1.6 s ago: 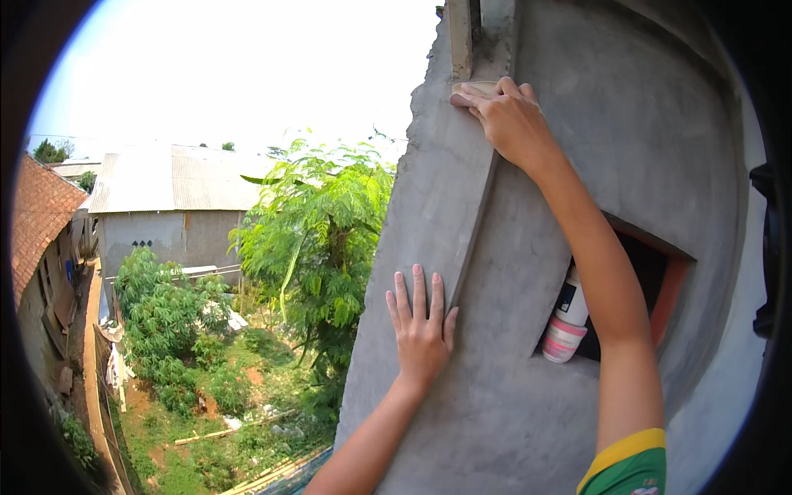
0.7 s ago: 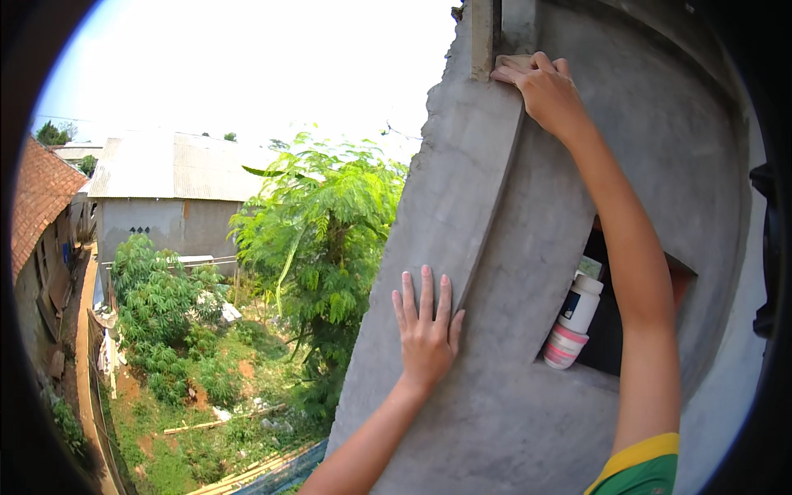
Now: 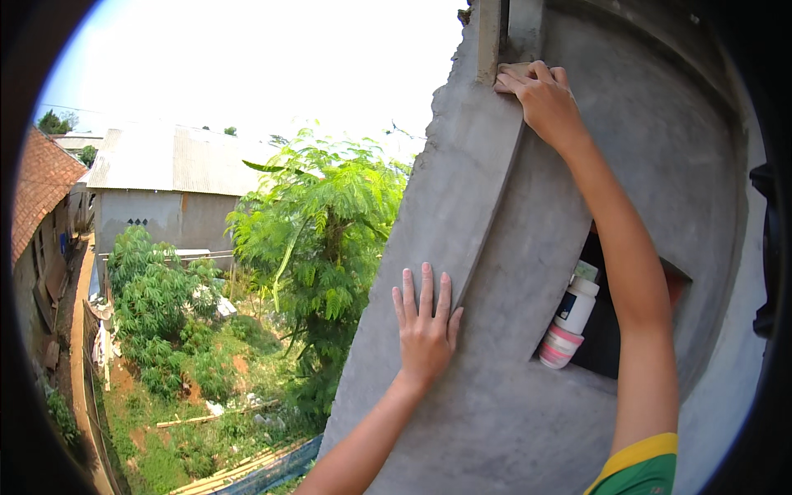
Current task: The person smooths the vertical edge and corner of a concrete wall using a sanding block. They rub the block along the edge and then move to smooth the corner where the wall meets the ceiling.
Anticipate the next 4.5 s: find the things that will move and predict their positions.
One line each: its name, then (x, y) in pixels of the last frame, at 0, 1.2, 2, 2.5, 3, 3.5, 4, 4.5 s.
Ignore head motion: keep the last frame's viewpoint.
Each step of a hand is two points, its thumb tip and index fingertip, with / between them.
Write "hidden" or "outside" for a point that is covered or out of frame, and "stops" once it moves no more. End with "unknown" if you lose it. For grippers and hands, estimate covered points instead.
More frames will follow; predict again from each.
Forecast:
folded piece of sandpaper: (515, 73) (515, 72) (519, 55) (513, 82) (496, 93) (490, 97) (476, 98) (467, 113)
right hand: (524, 96)/(502, 81) (523, 93)/(501, 80) (532, 72)/(502, 64) (522, 104)/(502, 92) (505, 113)/(483, 99) (495, 112)/(473, 102) (475, 115)/(465, 102) (460, 127)/(461, 116)

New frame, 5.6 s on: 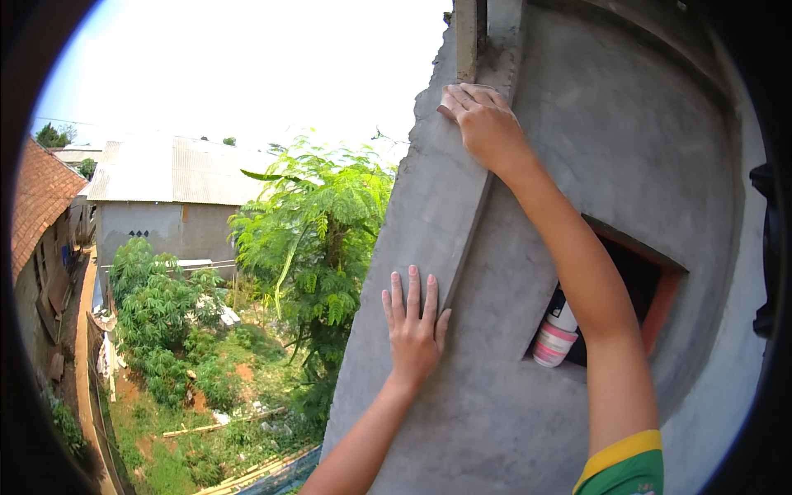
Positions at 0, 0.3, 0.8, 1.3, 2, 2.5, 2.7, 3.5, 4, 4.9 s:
folded piece of sandpaper: (460, 99) (458, 112) (422, 200) (396, 145) (450, 92) (458, 94) (454, 92) (483, 91) (480, 75) (480, 55)
right hand: (454, 115)/(450, 96) (448, 127)/(444, 108) (424, 215)/(414, 207) (462, 218)/(493, 170) (446, 220)/(485, 171) stops

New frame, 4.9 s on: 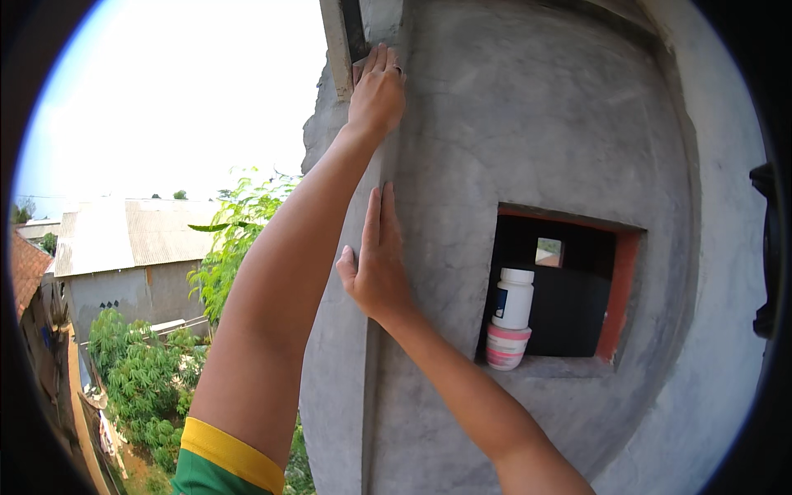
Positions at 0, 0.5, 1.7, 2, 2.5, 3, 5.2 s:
folded piece of sandpaper: (368, 64) (375, 57) (391, 89) (384, 95) (357, 111) (334, 119) (346, 151)
left hand: (400, 75)/(391, 49) (387, 69)/(389, 45) (396, 110)/(402, 87) (391, 111)/(391, 91) (357, 137)/(358, 111) (358, 125)/(353, 105) (365, 176)/(361, 148)
right hand: (352, 248)/(383, 190) (350, 249)/(381, 191) (350, 278)/(383, 239) (352, 277)/(384, 238) (352, 277)/(382, 239) (350, 277)/(381, 239) (345, 315)/(378, 274)

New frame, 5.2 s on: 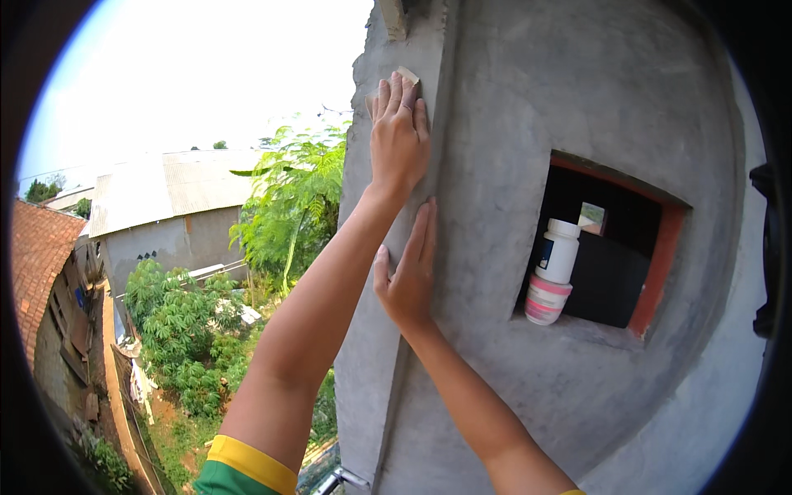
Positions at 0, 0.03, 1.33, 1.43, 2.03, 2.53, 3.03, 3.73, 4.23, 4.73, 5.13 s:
folded piece of sandpaper: (398, 84) (405, 86) (428, 37) (425, 37) (420, 49) (385, 49) (393, 53) (388, 76) (364, 89) (364, 109) (351, 106)
left hand: (418, 109)/(413, 83) (421, 109)/(417, 82) (449, 57)/(442, 29) (449, 56)/(445, 28) (443, 62)/(429, 45) (408, 56)/(394, 45) (414, 66)/(402, 50) (407, 90)/(397, 74) (386, 102)/(375, 89) (379, 119)/(368, 102) (376, 117)/(365, 100)

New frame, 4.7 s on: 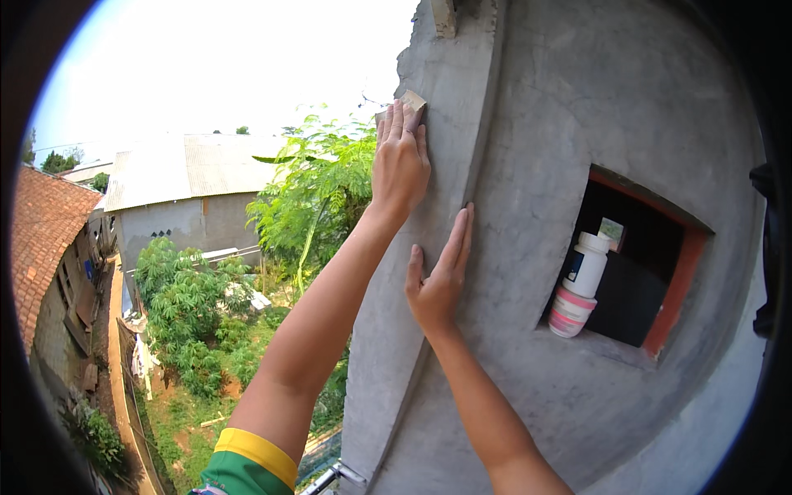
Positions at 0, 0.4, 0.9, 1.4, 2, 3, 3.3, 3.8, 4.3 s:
folded piece of sandpaper: (405, 108) (392, 103) (388, 93) (392, 75) (397, 49) (408, 20) (408, 14) (407, 32) (399, 46)
left hand: (420, 119)/(409, 100) (417, 117)/(406, 99) (423, 89)/(408, 73) (426, 73)/(411, 57) (427, 52)/(420, 34) (433, 25)/(434, 8) (433, 13)/outside (435, 32)/(431, 19) (433, 52)/(424, 33)

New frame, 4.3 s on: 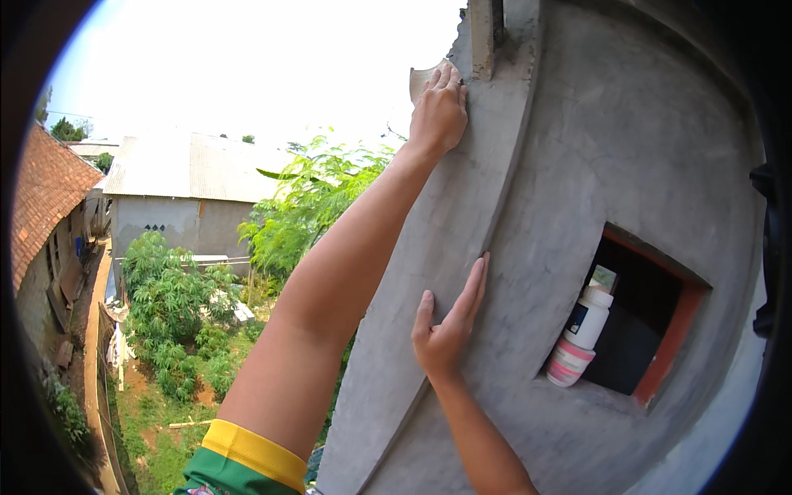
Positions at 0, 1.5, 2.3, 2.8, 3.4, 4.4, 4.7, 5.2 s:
folded piece of sandpaper: (429, 80) (429, 57) (432, 83) (442, 114) (428, 100) (443, 101) (440, 119) (464, 115)
left hand: (463, 92)/(456, 70) (457, 64)/(459, 46) (459, 100)/(455, 78) (463, 131)/(454, 106) (454, 115)/(441, 95) (469, 116)/(452, 96) (466, 136)/(448, 114) (482, 137)/(477, 110)

